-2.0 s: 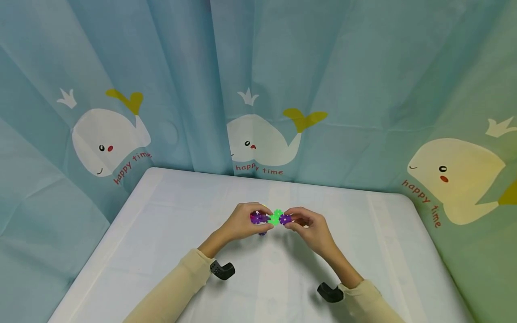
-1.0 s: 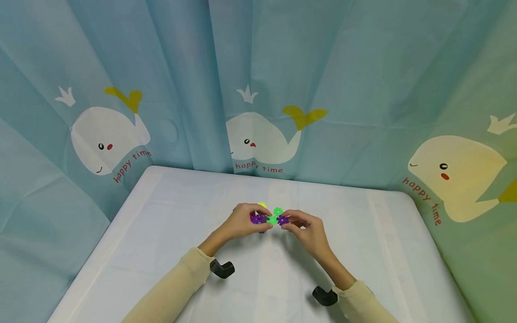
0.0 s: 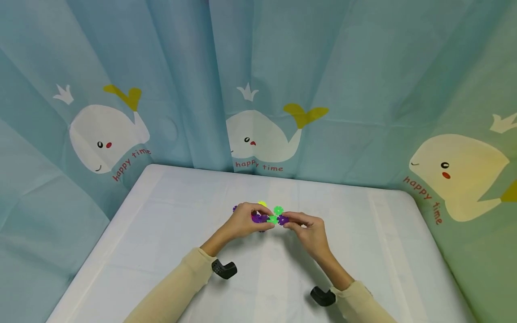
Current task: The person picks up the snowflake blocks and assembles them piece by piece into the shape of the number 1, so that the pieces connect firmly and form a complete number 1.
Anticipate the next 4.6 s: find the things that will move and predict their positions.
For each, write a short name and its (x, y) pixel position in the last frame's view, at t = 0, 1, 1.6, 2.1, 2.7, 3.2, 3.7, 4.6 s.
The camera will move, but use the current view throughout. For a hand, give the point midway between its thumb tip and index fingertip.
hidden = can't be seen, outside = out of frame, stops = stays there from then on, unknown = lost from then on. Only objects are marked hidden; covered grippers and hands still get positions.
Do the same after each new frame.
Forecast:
chain of connected snowflake blocks: (259, 218) (259, 220) (262, 223) (259, 225) (255, 226) (252, 226) (248, 227) (246, 229)
purple snowflake block: (283, 220) (280, 221) (280, 223) (277, 225) (272, 229) (270, 227) (264, 227) (262, 229)
left hand: (283, 222) (282, 224) (283, 225) (282, 227) (280, 229) (278, 229) (272, 230) (270, 232)
right hand: (293, 220) (293, 221) (293, 222) (290, 225) (286, 227) (290, 223) (304, 213) (289, 211)

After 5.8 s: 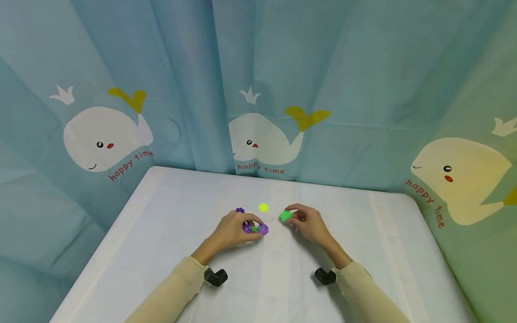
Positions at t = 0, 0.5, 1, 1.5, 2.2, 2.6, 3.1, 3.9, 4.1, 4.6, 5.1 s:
chain of connected snowflake blocks: (247, 228) (249, 226) (252, 222) (255, 219) (256, 219) (255, 221) (254, 222) stops
purple snowflake block: (263, 230) (266, 226) (268, 223) (273, 220) (273, 221) (272, 223) stops
green snowflake block: (285, 216) (294, 215) (296, 218) (288, 220) (284, 221) (282, 223) stops
left hand: (272, 231) (274, 229) (277, 225) (281, 223) (282, 224) (282, 226) stops
right hand: (295, 216) (304, 216) (307, 219) (299, 222) (294, 223) (292, 225) (290, 226) (290, 227) (289, 228) (292, 225) (293, 226)

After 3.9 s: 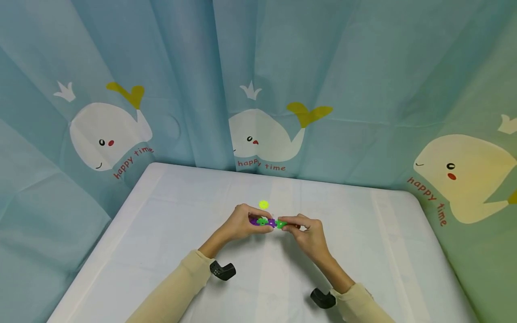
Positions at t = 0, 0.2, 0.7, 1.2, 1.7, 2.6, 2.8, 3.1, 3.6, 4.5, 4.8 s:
chain of connected snowflake blocks: (254, 221) (255, 221) (255, 221) (256, 223) (257, 224) (256, 225) (256, 226) (253, 227) (234, 225) (227, 224) (227, 224)
purple snowflake block: (271, 223) (272, 224) (272, 223) (272, 223) (271, 224) (268, 227) (266, 227) (264, 228) (244, 226) (237, 224) (236, 225)
green snowflake block: (280, 224) (280, 225) (281, 222) (281, 224) (281, 224) (277, 227) (275, 228) (272, 229) (253, 226) (245, 225) (245, 225)
left hand: (282, 226) (282, 227) (283, 226) (284, 227) (283, 226) (283, 229) (283, 229) (281, 231) (261, 228) (254, 226) (254, 226)
right hand: (291, 225) (290, 226) (292, 223) (294, 224) (292, 224) (289, 227) (287, 229) (286, 229) (283, 221) (272, 228) (273, 228)

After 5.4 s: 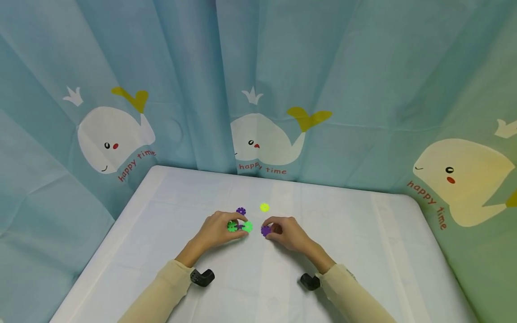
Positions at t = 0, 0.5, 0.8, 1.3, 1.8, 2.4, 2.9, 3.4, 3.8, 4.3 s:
chain of connected snowflake blocks: (230, 226) (233, 225) (235, 223) (239, 220) (243, 218) (246, 219) stops
purple snowflake block: (240, 227) (243, 225) (246, 223) (250, 220) (253, 218) (256, 219) stops
green snowflake block: (248, 227) (250, 225) (253, 223) (258, 220) (262, 218) (264, 220) stops
purple snowflake block: (266, 231) (274, 220) (282, 213) (285, 213) (277, 216) (273, 219) stops
left hand: (257, 229) (260, 227) (263, 225) (267, 222) (271, 221) (273, 223) (274, 226) stops
right hand: (274, 232) (284, 221) (292, 214) (295, 214) (288, 217) (284, 220) stops

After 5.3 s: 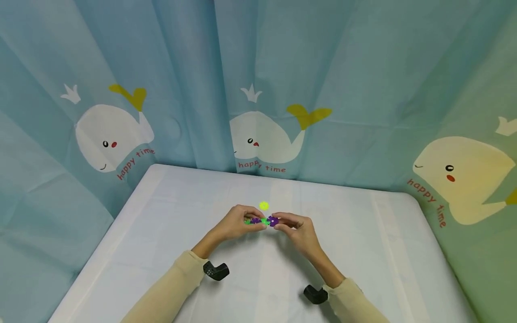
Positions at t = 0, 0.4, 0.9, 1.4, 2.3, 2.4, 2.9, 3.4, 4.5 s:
chain of connected snowflake blocks: (246, 221) (248, 223) (248, 225) (248, 226) (245, 228) (244, 228) (233, 227) stops
purple snowflake block: (256, 221) (257, 223) (256, 225) (256, 226) (250, 228) (249, 228) (237, 227) (232, 228) (232, 228)
green snowflake block: (265, 222) (266, 224) (265, 224) (264, 226) (257, 229) (256, 229) (243, 227) (238, 227) (239, 228)
purple snowflake block: (273, 221) (274, 223) (273, 223) (272, 225) (266, 230) (265, 230) (251, 227) (246, 227) (247, 227)
left hand: (275, 225) (276, 226) (275, 226) (273, 226) (274, 231) (273, 232) (260, 230) stops
right hand: (284, 221) (285, 222) (284, 224) (284, 225) (278, 230) (277, 231) (279, 220) (276, 207) (274, 208)

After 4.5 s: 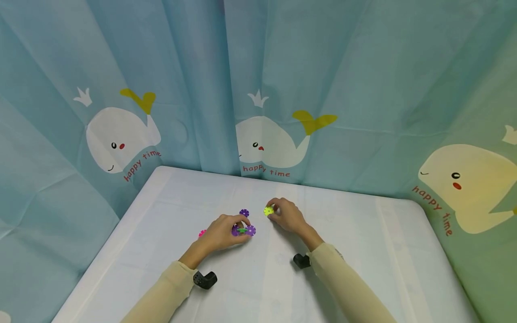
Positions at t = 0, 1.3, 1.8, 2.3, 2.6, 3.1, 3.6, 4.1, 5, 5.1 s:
chain of connected snowflake blocks: (233, 231) (244, 223) (248, 220) stops
purple snowflake block: (236, 231) (247, 223) (252, 220) stops
green snowflake block: (242, 231) (255, 223) (260, 220) stops
purple snowflake block: (250, 231) (264, 223) (269, 220) stops
yellow snowflake block: (268, 211) (289, 215) (287, 218) (281, 219) stops
left hand: (260, 233) (273, 225) (278, 223) stops
right hand: (278, 212) (299, 216) (297, 219) (291, 220) stops

